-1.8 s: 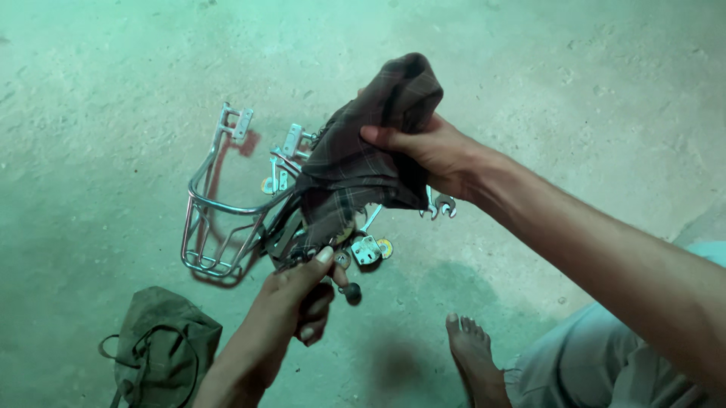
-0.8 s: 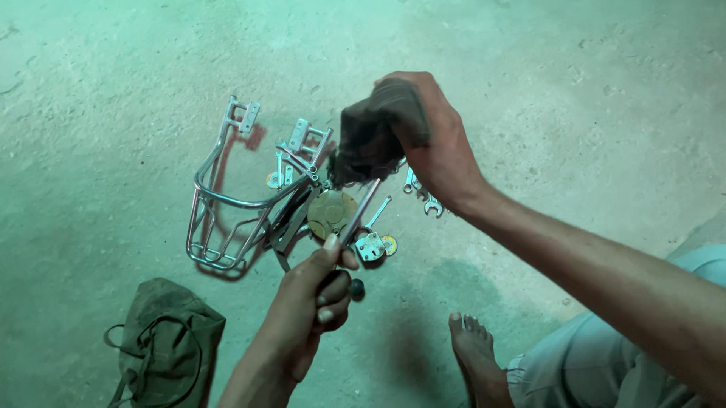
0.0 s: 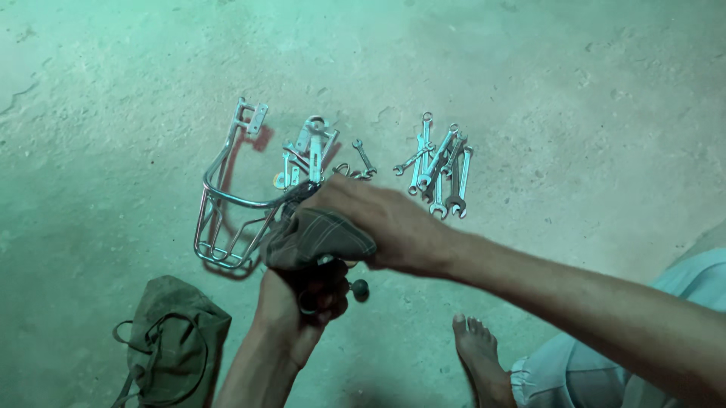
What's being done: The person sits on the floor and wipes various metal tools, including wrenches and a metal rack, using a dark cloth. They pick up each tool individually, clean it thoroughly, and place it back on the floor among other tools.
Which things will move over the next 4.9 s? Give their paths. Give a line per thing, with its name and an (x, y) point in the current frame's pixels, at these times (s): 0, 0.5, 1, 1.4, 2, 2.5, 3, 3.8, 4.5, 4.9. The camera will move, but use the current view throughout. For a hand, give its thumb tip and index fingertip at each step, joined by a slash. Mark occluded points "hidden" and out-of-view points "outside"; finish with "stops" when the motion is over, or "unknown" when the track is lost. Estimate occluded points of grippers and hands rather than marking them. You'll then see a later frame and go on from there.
dark plaid cloth: (314, 240) (323, 224) (332, 171) (356, 148) (330, 193) (334, 165) (351, 143) (319, 188) (375, 131) (351, 168)
long chrome ring wrench: (313, 213) (310, 221) (306, 207) (338, 200) (334, 190) (328, 186) (338, 189) (326, 188) (356, 190) (347, 201)
left hand: (311, 246)/(338, 262) (240, 226)/(318, 255) (244, 209)/(313, 249) (342, 233)/(352, 226) (351, 247)/(361, 247) (343, 246)/(349, 236) (339, 260)/(350, 224) (336, 246)/(355, 254) (349, 256)/(365, 230) (350, 258)/(362, 247)
right hand: (328, 241)/(304, 211) (346, 226)/(319, 208) (364, 183)/(332, 160) (367, 163)/(341, 148) (355, 228)/(313, 199) (365, 205)/(318, 179) (375, 180)/(328, 142) (351, 243)/(314, 213) (397, 165)/(354, 125) (369, 200)/(337, 175)

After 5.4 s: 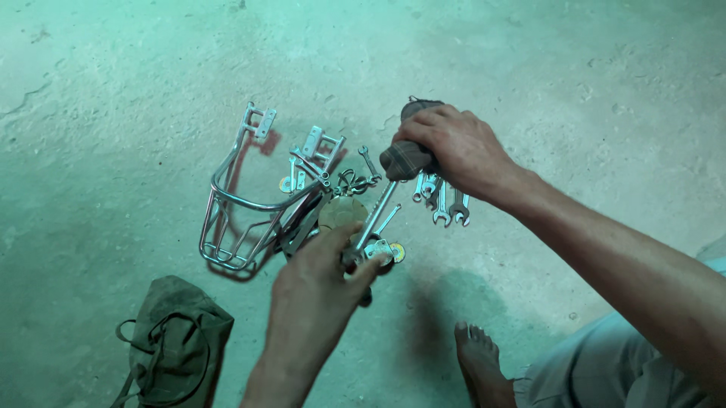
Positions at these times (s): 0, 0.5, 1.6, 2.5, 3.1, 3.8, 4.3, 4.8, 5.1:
dark plaid cloth: (408, 145) (380, 134) (359, 149) (370, 151) (371, 198) (363, 228) (320, 201) (326, 184) (338, 201)
long chrome ring wrench: (388, 190) (356, 191) (354, 187) (357, 197) (346, 186) (332, 211) (300, 219) (311, 219) (313, 224)
left hand: (380, 259)/(357, 222) (346, 218)/(369, 232) (364, 231)/(370, 225) (359, 236)/(370, 242) (324, 208)/(336, 207) (345, 210)/(350, 199) (301, 225)/(308, 214) (337, 214)/(337, 233) (336, 225)/(334, 243)
right hand: (417, 156)/(399, 140) (387, 180)/(361, 140) (383, 193)/(348, 146) (381, 208)/(348, 153) (399, 203)/(366, 172) (371, 231)/(357, 203) (355, 238)/(326, 167) (349, 196)/(327, 161) (365, 198)/(330, 163)

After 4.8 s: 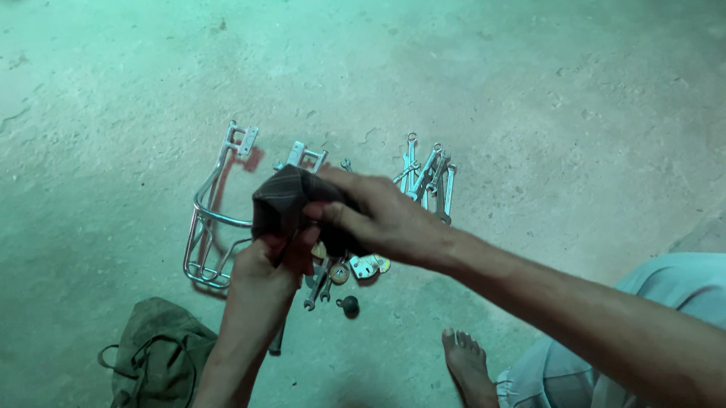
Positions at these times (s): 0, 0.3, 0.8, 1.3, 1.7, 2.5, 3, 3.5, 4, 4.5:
dark plaid cloth: (297, 206) (309, 222) (360, 156) (328, 132) (340, 154) (373, 182) (351, 168) (340, 162) (365, 165) (371, 171)
long chrome ring wrench: (286, 240) (290, 245) (331, 198) (315, 183) (323, 197) (330, 214) (321, 204) (318, 200) (318, 208) (326, 215)
left hand: (312, 234)/(314, 252) (313, 245)/(312, 263) (320, 241)/(329, 247) (303, 230)/(316, 238) (310, 235)/(323, 247) (311, 248)/(312, 257) (310, 238)/(316, 249) (306, 235)/(311, 241) (309, 240)/(314, 244) (315, 244)/(319, 249)
right hand: (320, 217)/(297, 183) (336, 218)/(299, 186) (367, 143)/(350, 119) (393, 121)/(361, 100) (368, 134)/(343, 103) (392, 168)/(348, 139) (360, 138)/(342, 121) (367, 133)/(358, 123) (372, 161)/(346, 133) (384, 164)/(360, 148)

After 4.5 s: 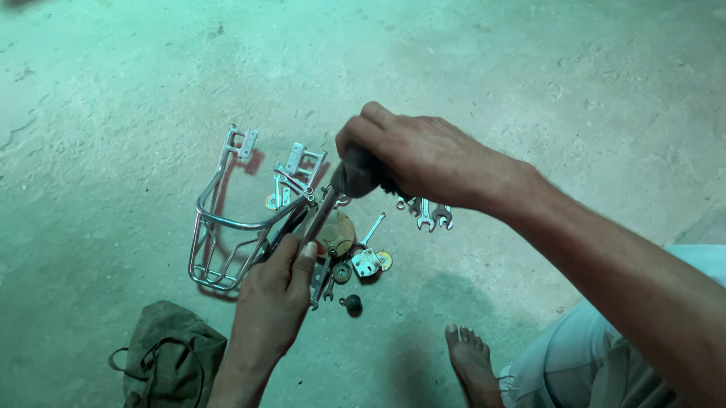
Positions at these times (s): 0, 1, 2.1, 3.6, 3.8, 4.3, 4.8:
dark plaid cloth: (363, 170) (310, 126) (366, 103) (317, 129) (285, 200) (297, 190) (335, 132)
long chrome ring wrench: (321, 215) (312, 219) (349, 201) (309, 196) (294, 193) (306, 185) (322, 189)
left hand: (311, 245)/(316, 251) (310, 232)/(321, 232) (352, 263)/(360, 246) (318, 255)/(319, 228) (306, 258)/(304, 232) (315, 254)/(319, 238) (322, 256)/(325, 228)
right hand: (376, 162)/(351, 147) (321, 190)/(290, 165) (369, 135)/(349, 113) (351, 167)/(315, 144) (337, 231)/(300, 227) (348, 217)/(304, 206) (356, 173)/(324, 156)

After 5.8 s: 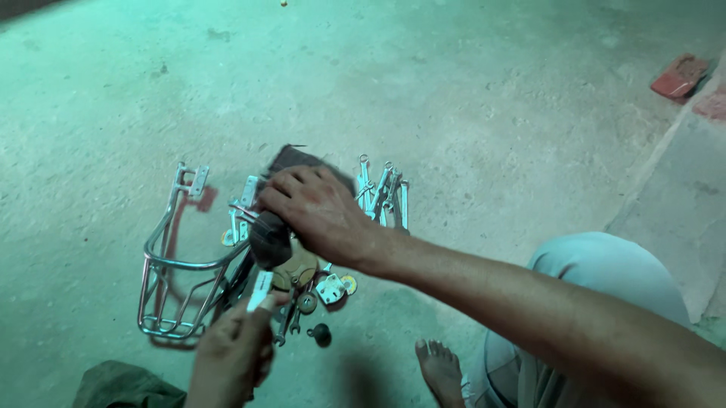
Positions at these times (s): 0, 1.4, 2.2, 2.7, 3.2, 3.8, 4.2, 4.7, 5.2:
dark plaid cloth: (289, 198) (248, 244) (249, 239) (290, 194) (277, 225) (294, 214) (291, 229) (270, 197) (293, 224)
long chrome ring wrench: (270, 263) (253, 248) (252, 247) (263, 262) (266, 260) (276, 258) (278, 268) (259, 276) (296, 259)
left hand: (269, 299)/(287, 301) (257, 313)/(257, 317) (254, 311)/(256, 316) (264, 309)/(272, 310) (262, 310)/(270, 311) (272, 302)/(279, 301) (281, 307)/(281, 306) (250, 308)/(275, 309) (287, 325)/(292, 314)
right hand: (290, 215)/(256, 200) (294, 273)/(240, 256) (285, 268)/(239, 252) (310, 232)/(255, 210) (298, 249)/(258, 231) (293, 249)/(270, 237) (301, 250)/(266, 238) (294, 231)/(247, 214) (319, 224)/(305, 227)

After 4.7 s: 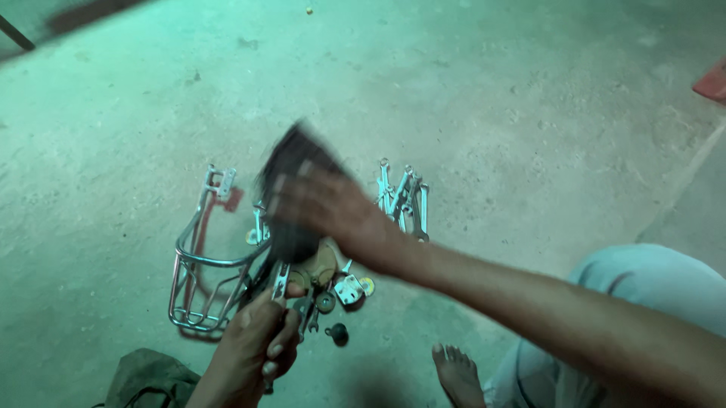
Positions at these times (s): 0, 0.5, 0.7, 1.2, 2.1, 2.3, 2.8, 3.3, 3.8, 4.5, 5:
dark plaid cloth: (297, 190) (317, 219) (336, 232) (414, 208) (420, 205) (407, 214) (315, 215) (262, 228) (278, 225) (290, 238) (324, 263)
long chrome ring wrench: (286, 266) (317, 253) (326, 245) (389, 223) (398, 209) (383, 203) (373, 204) stops
left hand: (277, 297)/(300, 299) (311, 316)/(315, 305) (331, 291)/(334, 282) (390, 251)/(385, 246) (398, 218)/(402, 226) (385, 205)/(387, 218) (299, 224)/(305, 228) (255, 230)/(240, 224) (260, 230)/(262, 230) (276, 242)/(280, 241) (284, 273)/(291, 281)
right hand: (319, 224)/(276, 206) (342, 219)/(329, 222) (345, 226)/(340, 228) (409, 217)/(411, 210) (412, 215)/(408, 218) (401, 221)/(396, 224) (318, 210)/(318, 204) (332, 183)/(289, 201) (274, 211)/(277, 217) (299, 226)/(304, 205) (328, 264)/(328, 271)

